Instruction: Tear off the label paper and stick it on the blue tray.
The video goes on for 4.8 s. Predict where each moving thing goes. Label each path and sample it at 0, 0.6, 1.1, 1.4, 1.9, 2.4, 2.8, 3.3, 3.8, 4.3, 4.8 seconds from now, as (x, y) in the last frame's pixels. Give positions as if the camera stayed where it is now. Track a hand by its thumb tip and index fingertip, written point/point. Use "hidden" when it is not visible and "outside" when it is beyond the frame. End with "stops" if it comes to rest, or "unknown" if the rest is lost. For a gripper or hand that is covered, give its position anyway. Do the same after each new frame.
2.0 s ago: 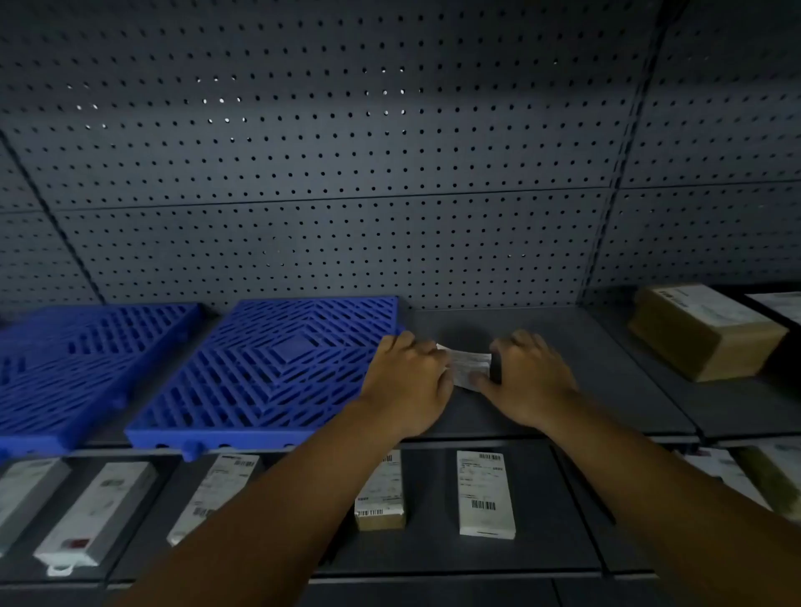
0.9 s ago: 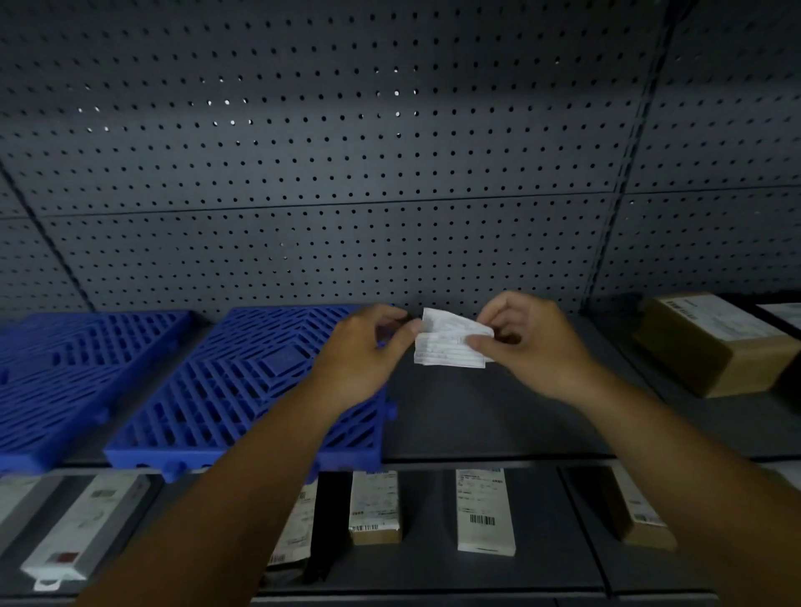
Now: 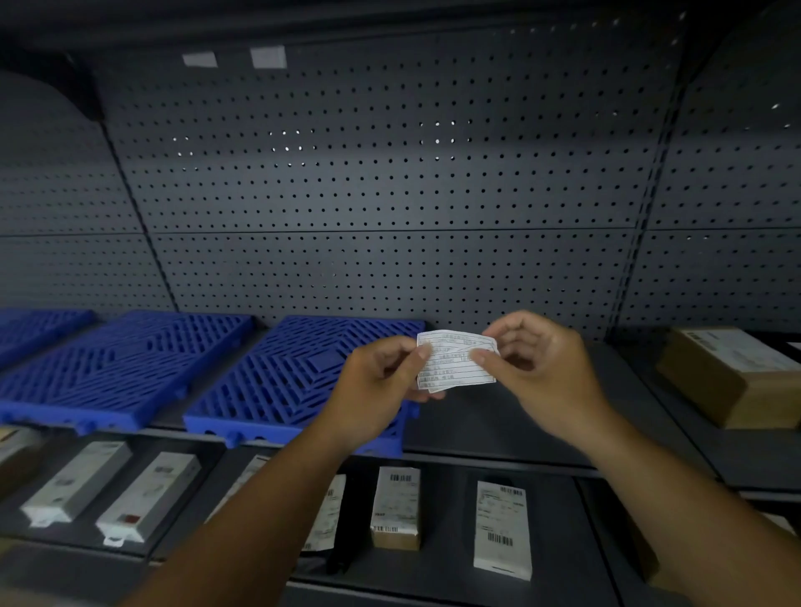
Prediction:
white paper label: (454, 363) (426, 355) (349, 338) (301, 341) (316, 371) (320, 403) stops
white paper label: (454, 359) (426, 351) (344, 334) (293, 336) (270, 322) (274, 323) (267, 330) (130, 357) outside (23, 381) (16, 385)
white paper label: (454, 354) (425, 345) (335, 328) (284, 330) (252, 307) (255, 306) (247, 313) (114, 336) outside outside outside
left hand: (424, 352)/(435, 360) (399, 346)/(403, 349) (314, 326)/(331, 333) (279, 332)/(291, 340) (250, 318)/(262, 322) (251, 313)/(262, 321) (240, 321)/(254, 326) (105, 348)/(120, 352) outside outside outside
right hand: (474, 357)/(485, 345) (448, 362)/(458, 342) (366, 342)/(378, 335) (317, 346)/(329, 337) (329, 375)/(336, 358) (338, 396)/(339, 393) (293, 338)/(296, 342) (146, 353)/(148, 365) (6, 355)/(7, 370) (59, 378)/(50, 390) outside

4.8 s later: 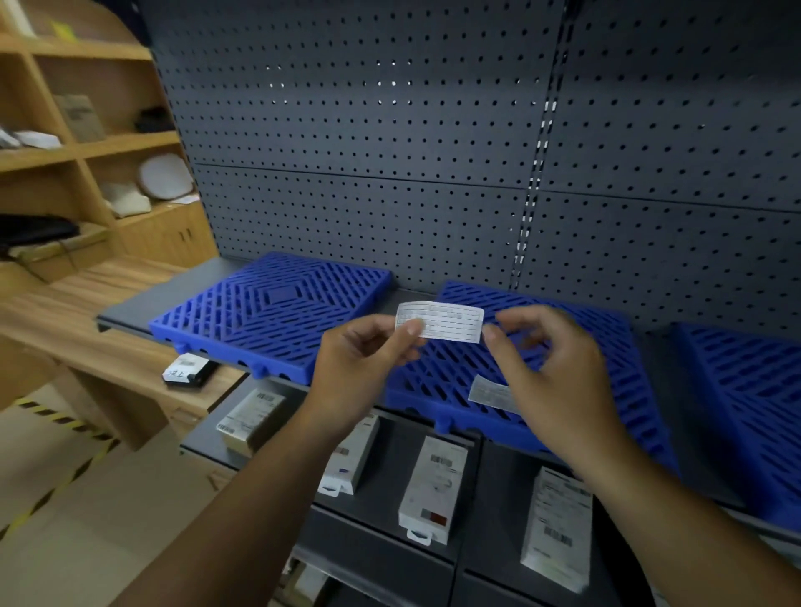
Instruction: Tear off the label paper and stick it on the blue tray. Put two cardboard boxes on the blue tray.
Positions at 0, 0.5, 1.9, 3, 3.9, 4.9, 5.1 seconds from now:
white paper label: (439, 322) (295, 307) (238, 329) stops
left hand: (411, 327)/(417, 337) (256, 304)/(261, 319) (333, 323)/(348, 301) unknown
right hand: (491, 332)/(496, 327) (305, 307)/(307, 317) (355, 347)/(391, 323) unknown

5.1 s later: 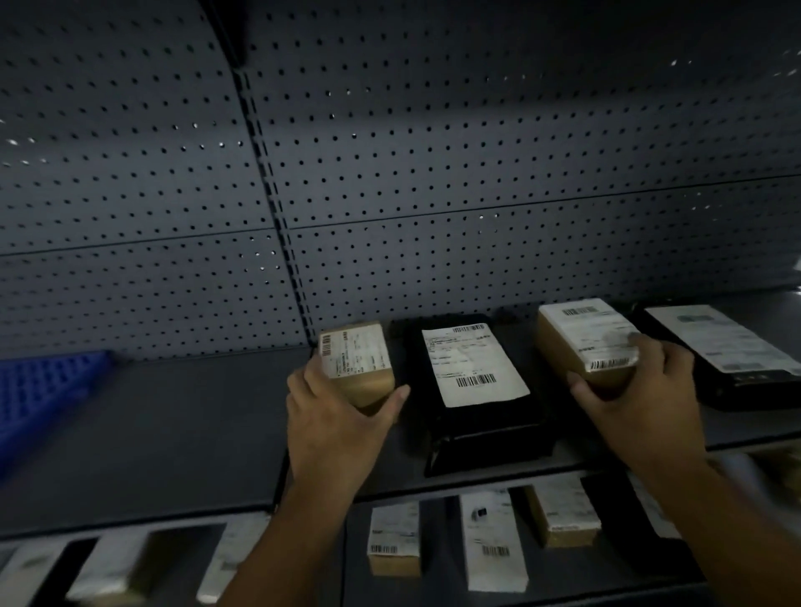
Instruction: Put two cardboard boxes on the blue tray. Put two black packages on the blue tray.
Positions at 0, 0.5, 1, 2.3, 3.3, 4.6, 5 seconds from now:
brown cardboard box with shipping label: (357, 364) (316, 345) (12, 448) outside outside hidden hidden
brown cardboard box with white barcode top: (588, 343) (546, 317) (254, 362) outside outside hidden hidden
left hand: (411, 395)/(323, 354) (368, 385)/(266, 336) outside outside outside (268, 518)/(280, 418) (518, 455)/(451, 364)
right hand: (568, 386)/(632, 341) (527, 351)/(588, 300) (195, 420)/(270, 337) outside outside (437, 579)/(525, 567) (690, 475)/(769, 465)

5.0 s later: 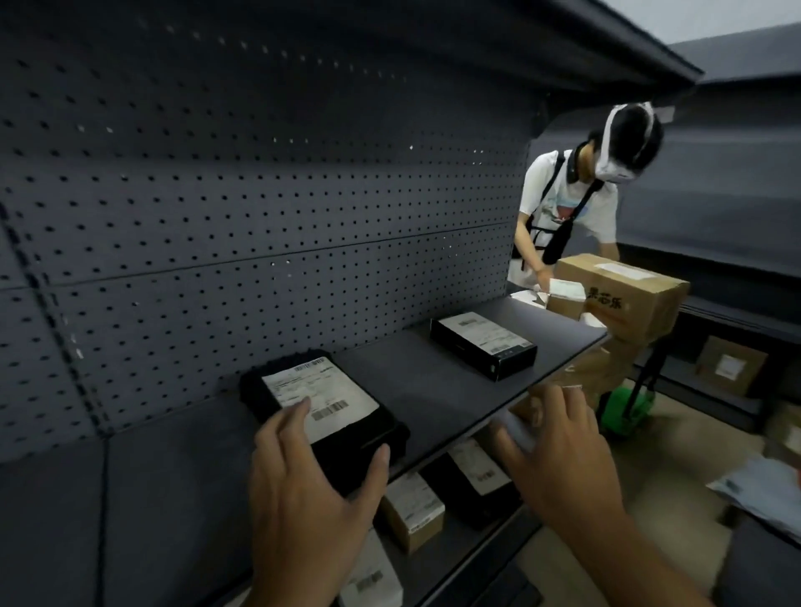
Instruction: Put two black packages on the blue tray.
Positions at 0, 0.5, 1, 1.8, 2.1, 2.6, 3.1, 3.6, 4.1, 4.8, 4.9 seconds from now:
black plastic-wrapped package: (323, 413) (323, 413) (319, 415) (316, 413) (314, 405) (197, 467) hidden hidden hidden hidden hidden
flat black box with shipping label: (483, 343) (483, 343) (483, 341) (484, 341) (478, 333) (378, 349) outside hidden hidden hidden hidden
left hand: (388, 455)/(310, 397) (407, 427)/(284, 419) (418, 422)/(298, 444) (399, 428)/(298, 433) (394, 415)/(289, 420) (305, 484)/(126, 534) unknown
right hand: (493, 424)/(527, 401) (487, 361)/(534, 330) (485, 375)/(523, 339) (485, 374)/(523, 336) (481, 363)/(518, 326) (395, 390)/(423, 328) outside/(114, 458) unknown

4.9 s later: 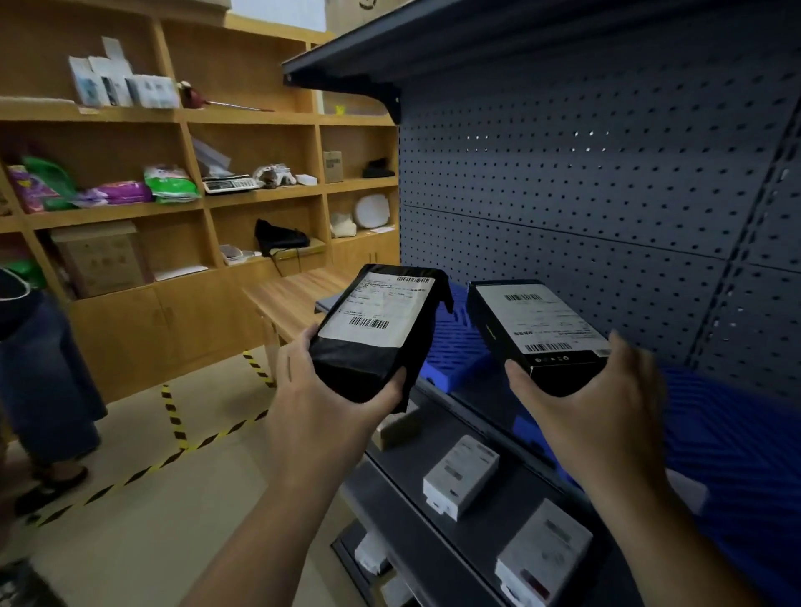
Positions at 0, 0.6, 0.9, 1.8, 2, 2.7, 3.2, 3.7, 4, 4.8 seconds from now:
black plastic-wrapped package: (379, 328) (394, 262) (410, 270) (414, 281) (415, 282) (419, 284) (420, 284) (422, 285) stops
flat black box with shipping label: (538, 332) (496, 294) (495, 306) (488, 315) stops
left hand: (406, 375)/(318, 315) (385, 279)/(356, 247) (391, 279)/(376, 253) (402, 292)/(381, 264) (404, 294)/(382, 266) (404, 296)/(386, 267) (406, 296)/(388, 267) (407, 296)/(390, 266) (409, 298)/(393, 267) (413, 300)/(394, 268)
right hand: (513, 367)/(614, 328) (449, 295)/(529, 291) (439, 297)/(512, 302) (432, 309)/(487, 315) (433, 312)/(486, 317) stops

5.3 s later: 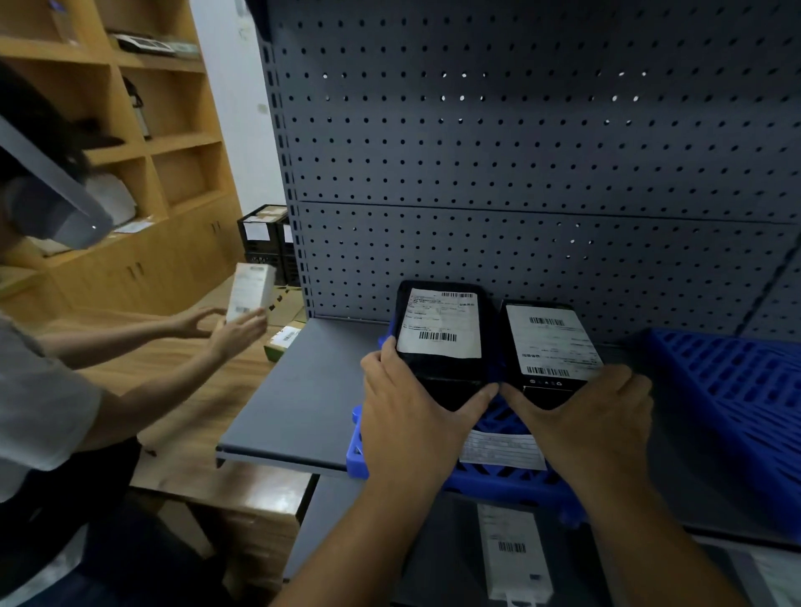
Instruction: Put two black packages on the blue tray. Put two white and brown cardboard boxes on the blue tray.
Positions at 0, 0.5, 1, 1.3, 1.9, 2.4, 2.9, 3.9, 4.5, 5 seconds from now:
small brown box with white label: (388, 537) (388, 537) (388, 537) (388, 537) (388, 537) (388, 537) (388, 537) outside outside outside
white box with barcode label: (514, 553) (514, 553) (514, 553) (514, 553) (514, 553) (514, 553) (514, 553) outside outside outside
left hand: (501, 391)/(399, 334) (498, 391)/(393, 331) (426, 392)/(364, 352) (413, 449)/(364, 404) outside/(388, 581) outside/(402, 555) (418, 595)/(348, 550) outside outside outside
right hand: (497, 393)/(594, 375) (500, 384)/(606, 361) (577, 380)/(662, 355) (612, 427)/(690, 396) outside outside (477, 593)/(554, 567) outside outside outside

